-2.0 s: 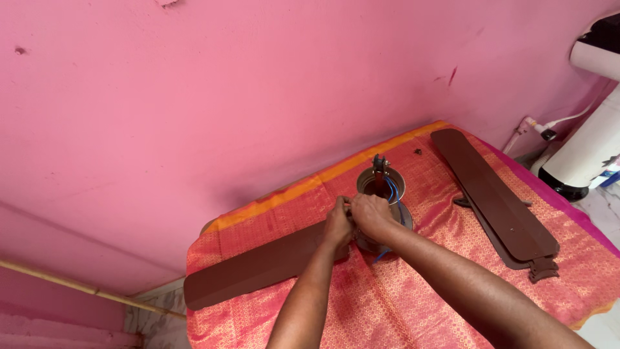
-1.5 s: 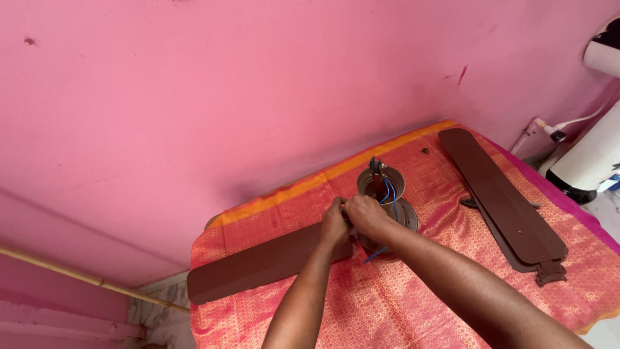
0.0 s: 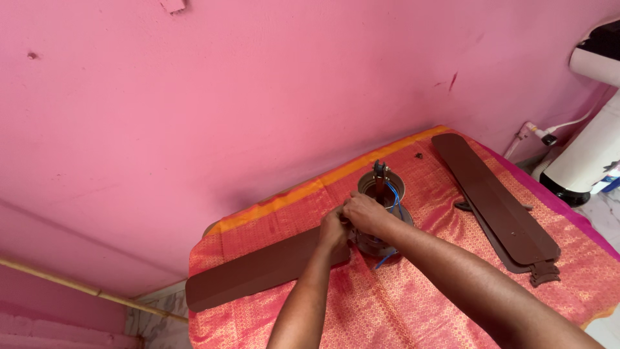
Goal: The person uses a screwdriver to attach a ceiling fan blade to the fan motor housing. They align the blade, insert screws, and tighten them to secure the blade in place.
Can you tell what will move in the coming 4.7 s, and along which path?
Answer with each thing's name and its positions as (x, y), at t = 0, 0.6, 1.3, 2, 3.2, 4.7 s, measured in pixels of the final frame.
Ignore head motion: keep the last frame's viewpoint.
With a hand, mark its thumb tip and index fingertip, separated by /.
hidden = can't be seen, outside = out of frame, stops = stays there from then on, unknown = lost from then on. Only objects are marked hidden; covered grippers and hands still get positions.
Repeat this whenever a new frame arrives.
right hand: (352, 214)/(351, 215) (347, 206)/(353, 211) (346, 211)/(348, 209) (347, 218)/(342, 204) (352, 215)/(346, 210) (353, 215)/(349, 204)

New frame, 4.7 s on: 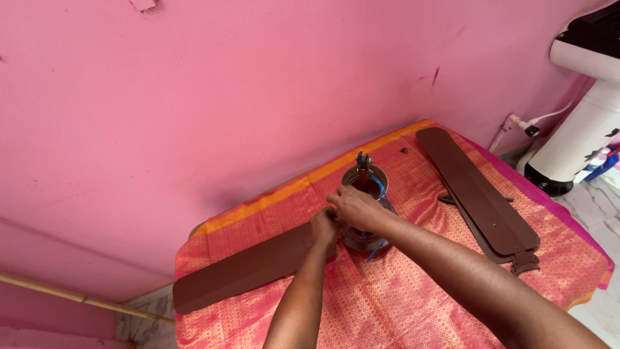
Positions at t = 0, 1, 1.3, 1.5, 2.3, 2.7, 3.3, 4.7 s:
green-handled screwdriver: (331, 211) (329, 213) (328, 213) (329, 214) (331, 216) (320, 214) (303, 211) (285, 260)
left hand: (345, 218)/(338, 214) (339, 219)/(344, 217) (337, 218)/(338, 216) (340, 222)/(341, 218) (335, 215)/(341, 213) (336, 220)/(339, 217) (313, 207)/(310, 212) (290, 259)/(286, 252)
right hand: (340, 213)/(336, 202) (334, 211)/(342, 205) (334, 218)/(325, 206) (335, 211)/(341, 204) (334, 224)/(333, 204) (329, 219)/(331, 211) (334, 196)/(328, 192) (335, 216)/(334, 219)

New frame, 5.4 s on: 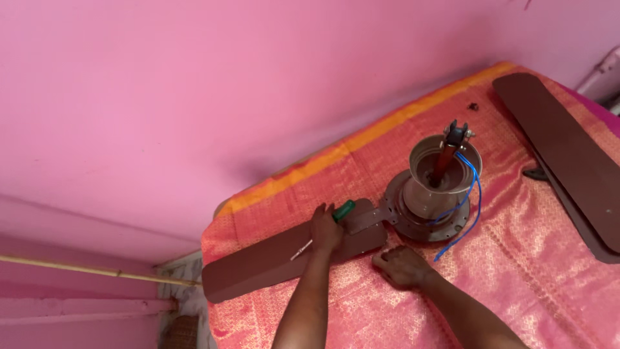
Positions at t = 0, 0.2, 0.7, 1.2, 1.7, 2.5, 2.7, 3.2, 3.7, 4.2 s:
green-handled screwdriver: (327, 224) (328, 221) (324, 221) (294, 217) (285, 185) (456, 84) (503, 72) (598, 100) (586, 128) (576, 131)
brown fan blade: (291, 252) (291, 252) (285, 257) (269, 264) (246, 243) (359, 63) outside outside (598, 148) (578, 156)
left hand: (340, 221)/(332, 203) (343, 215)/(336, 209) (333, 216)/(335, 212) (302, 213)/(305, 204) (297, 182)/(307, 170) (501, 72)/(539, 49) (542, 51)/(591, 25) outside outside (607, 129)/(603, 124)
right hand: (381, 275)/(380, 266) (381, 274)/(380, 264) (381, 273)/(379, 263) (381, 261)/(379, 255) (359, 189)/(370, 163) (558, 88)/(563, 95) outside outside (619, 177)/(611, 207) (590, 207)/(600, 219)

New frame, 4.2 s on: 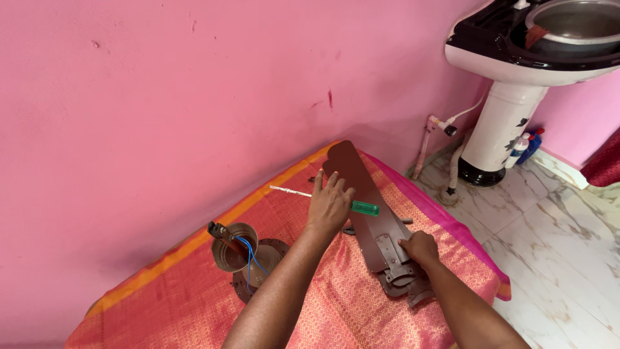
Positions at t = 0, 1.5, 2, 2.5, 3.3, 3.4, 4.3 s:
green-handled screwdriver: (331, 200) (132, 340) (146, 338) (159, 327) (166, 257) (173, 246) (303, 230)
brown fan blade: (366, 208) (354, 201) stops
left hand: (346, 197)/(349, 192) (144, 329)/(151, 326) (155, 330)/(159, 327) (171, 317)/(172, 316) (173, 255)/(176, 249) (178, 244)/(180, 238) (306, 213)/(307, 215)
right hand: (399, 242)/(409, 249) (182, 293)/(187, 290) (248, 284)/(252, 284) (250, 283)/(255, 284) (195, 231)/(205, 245) (239, 189)/(241, 205) (338, 221)/(334, 222)

